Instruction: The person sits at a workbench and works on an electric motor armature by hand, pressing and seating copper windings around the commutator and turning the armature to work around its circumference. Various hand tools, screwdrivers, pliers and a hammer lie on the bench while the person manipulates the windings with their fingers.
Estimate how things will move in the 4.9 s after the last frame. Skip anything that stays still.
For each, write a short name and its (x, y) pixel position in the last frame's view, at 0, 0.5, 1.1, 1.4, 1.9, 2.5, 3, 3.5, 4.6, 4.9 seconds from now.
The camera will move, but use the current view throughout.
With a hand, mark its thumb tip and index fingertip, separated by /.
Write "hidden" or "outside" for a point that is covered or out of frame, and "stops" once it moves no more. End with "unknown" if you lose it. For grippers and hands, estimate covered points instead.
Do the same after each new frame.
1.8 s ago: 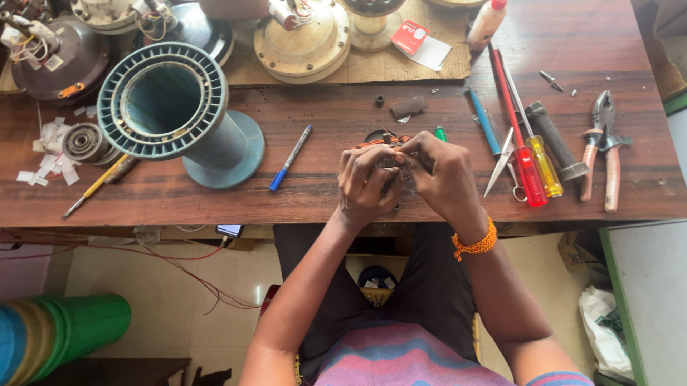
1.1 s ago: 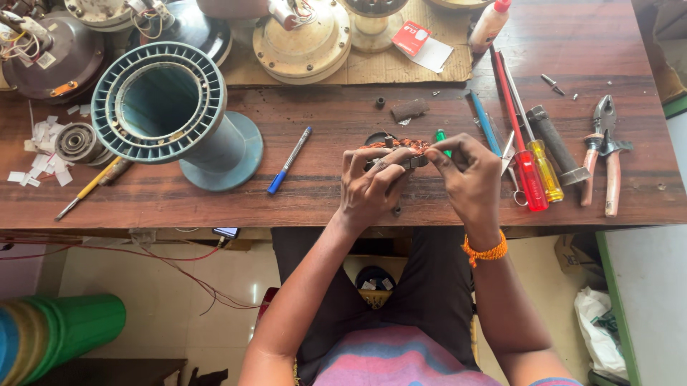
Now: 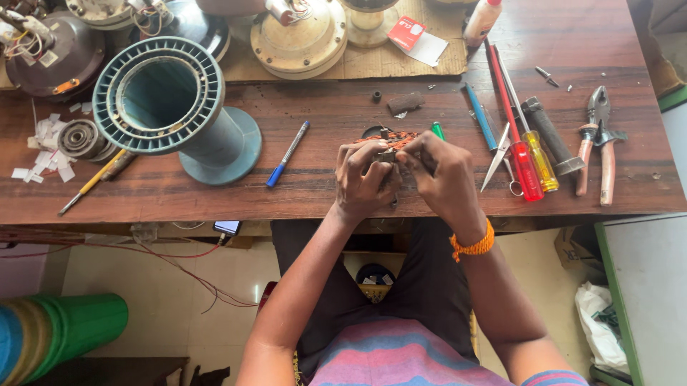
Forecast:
left hand: (394, 163)/(385, 168) (408, 162)/(399, 162) (405, 173)/(405, 173) (395, 165)/(384, 173) (396, 170)/(385, 172) (398, 166)/(392, 168) (399, 172)/(399, 174) (390, 165)/(381, 167) (391, 173)/(394, 169) (392, 174)/(405, 171)
right hand: (402, 154)/(410, 152) (423, 136)/(428, 135) (406, 183)/(413, 185) (413, 176)/(419, 174) (396, 141)/(400, 136) (411, 171)/(416, 170) (392, 187)/(398, 186) (395, 149)/(397, 142) (400, 181)/(401, 180) (401, 185)/(404, 185)

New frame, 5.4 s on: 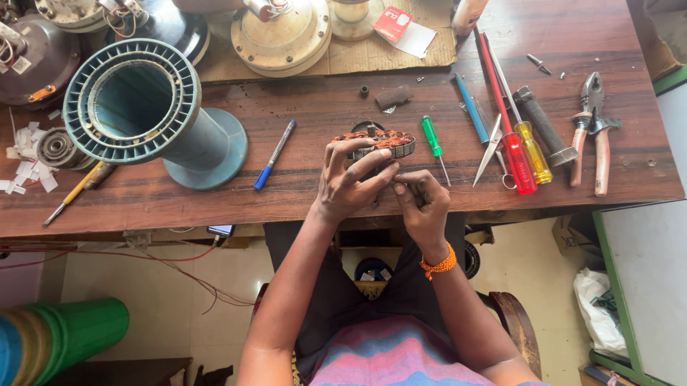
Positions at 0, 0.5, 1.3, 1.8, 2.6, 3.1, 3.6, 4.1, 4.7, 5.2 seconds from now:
left hand: (388, 171)/(395, 169) (383, 164)/(371, 166) (398, 163)/(381, 162) (391, 173)/(397, 169) (386, 159)/(375, 163) (401, 165)/(385, 163) (394, 161)/(378, 161) (395, 162)/(381, 166) (386, 161)/(376, 161) (395, 164)/(385, 162)
right hand: (398, 183)/(399, 181) (395, 164)/(396, 159) (414, 141)/(417, 140) (396, 176)/(399, 174) (384, 139)/(389, 132) (412, 134)/(417, 132) (406, 165)/(411, 165) (401, 177)/(408, 176) (382, 135)/(385, 128) (417, 147)/(424, 142)

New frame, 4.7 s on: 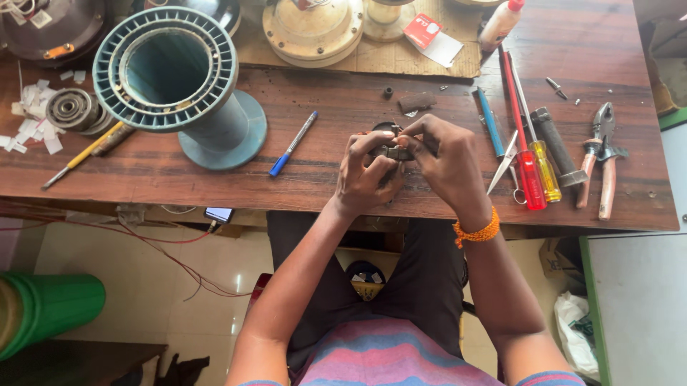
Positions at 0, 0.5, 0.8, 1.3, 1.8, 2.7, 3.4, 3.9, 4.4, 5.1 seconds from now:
left hand: (401, 164)/(392, 162) (410, 167)/(402, 164) (409, 166)/(399, 163) (402, 166)/(390, 168) (395, 163)/(386, 165) (406, 171)/(409, 170) (397, 163)/(389, 162) (413, 164)/(402, 158) (408, 172)/(410, 169) (401, 164)/(392, 162)
right hand: (403, 137)/(406, 131) (434, 153)/(441, 149) (417, 174)/(423, 173) (415, 182)/(419, 182) (400, 138)/(407, 135) (406, 181)/(411, 182) (407, 138)/(408, 131) (432, 144)/(437, 142) (412, 182)/(416, 183) (405, 136)/(410, 132)

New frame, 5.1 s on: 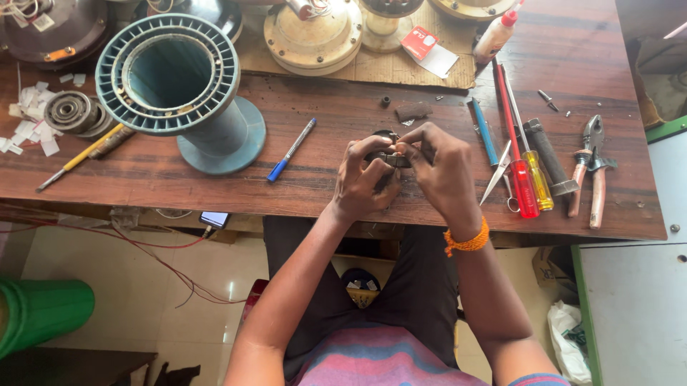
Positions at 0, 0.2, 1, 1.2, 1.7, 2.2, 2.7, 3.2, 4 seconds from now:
left hand: (398, 171)/(388, 170) (402, 173)/(391, 176) (402, 179)/(413, 176) (404, 174)/(402, 174) (399, 170)/(390, 168) (415, 175)/(405, 172) (409, 181)/(412, 176) (400, 173)/(391, 170) (406, 178)/(401, 176)
right hand: (402, 144)/(406, 141) (421, 143)/(424, 140) (412, 189)/(416, 191) (409, 191)/(414, 188) (400, 147)/(408, 144) (432, 152)/(437, 152) (413, 185)/(418, 187) (406, 158)/(410, 155) (431, 164)/(436, 165)

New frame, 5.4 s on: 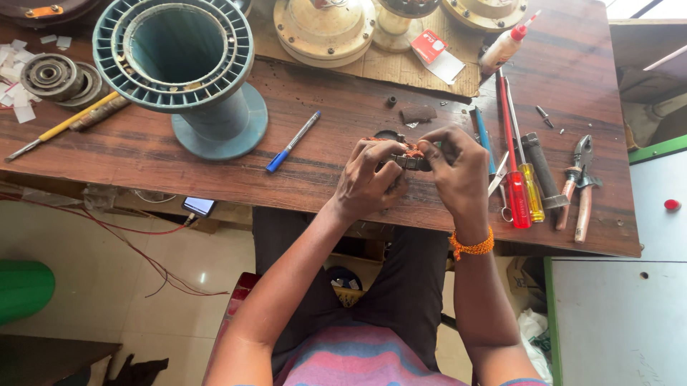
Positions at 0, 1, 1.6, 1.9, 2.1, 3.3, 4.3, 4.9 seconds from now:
left hand: (403, 172)/(396, 171) (405, 176)/(404, 178) (397, 174)/(392, 170) (399, 173)/(394, 172) (400, 174)/(394, 172) (403, 181)/(404, 185) (397, 172)/(391, 171) (405, 178)/(402, 172)
right hand: (420, 143)/(423, 141) (414, 193)/(420, 194) (407, 146)/(413, 145) (418, 144)/(422, 143) (424, 147)/(429, 147) (405, 195)/(409, 197) (412, 150)/(413, 141) (420, 143)/(419, 140)

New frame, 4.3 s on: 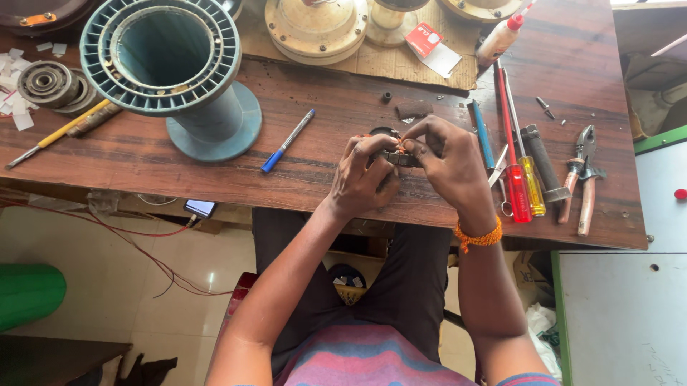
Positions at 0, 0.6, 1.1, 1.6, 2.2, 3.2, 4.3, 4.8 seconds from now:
left hand: (394, 169)/(388, 168) (403, 174)/(398, 168) (405, 173)/(399, 166) (401, 176)/(409, 176) (393, 172)/(384, 170) (410, 175)/(405, 164) (396, 172)/(393, 163) (409, 176)/(396, 170)
right hand: (408, 146)/(409, 137) (417, 138)/(415, 135) (422, 175)/(424, 173) (407, 186)/(409, 182) (400, 157)/(407, 153) (418, 177)/(423, 175) (405, 142)/(413, 141) (427, 167)/(431, 166)

